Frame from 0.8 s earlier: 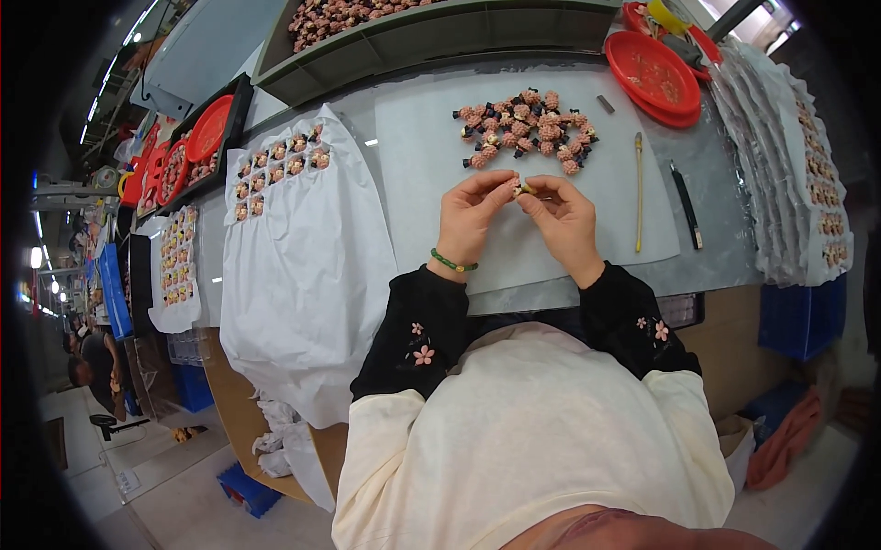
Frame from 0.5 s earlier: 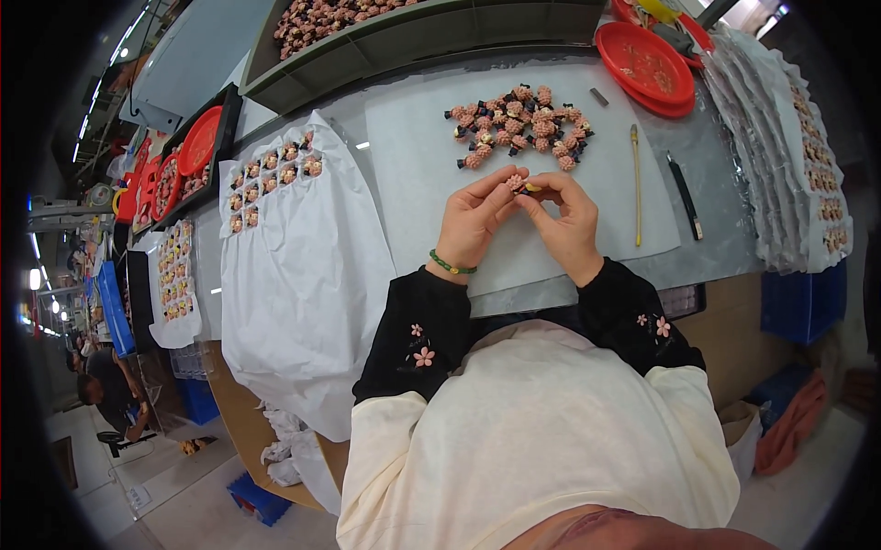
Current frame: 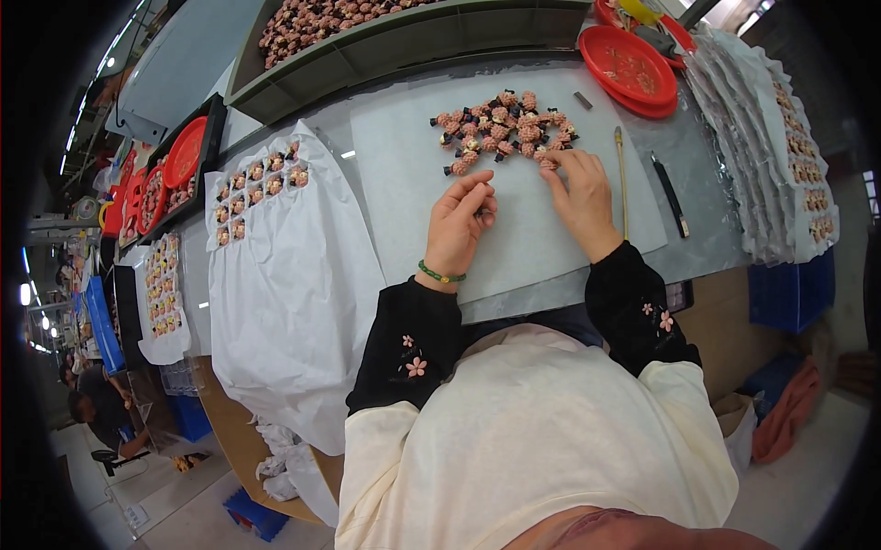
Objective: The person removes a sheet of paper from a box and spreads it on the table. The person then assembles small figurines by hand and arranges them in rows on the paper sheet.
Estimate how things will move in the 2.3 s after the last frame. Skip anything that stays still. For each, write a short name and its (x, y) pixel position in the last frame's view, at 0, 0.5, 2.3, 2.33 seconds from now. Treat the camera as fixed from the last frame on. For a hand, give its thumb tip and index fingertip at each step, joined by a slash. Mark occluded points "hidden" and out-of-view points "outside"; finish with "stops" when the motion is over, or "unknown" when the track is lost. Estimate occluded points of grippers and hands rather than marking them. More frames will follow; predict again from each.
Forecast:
small pink and black figurine: (548, 164) (505, 192) (311, 107) (277, 119)
left hand: (477, 185)/(490, 173) (497, 194)/(503, 182) (328, 122)/(307, 90) (293, 126)/(274, 99)
right hand: (548, 172)/(551, 157) (511, 197)/(509, 185) (551, 170)/(529, 174) (551, 170)/(529, 174)

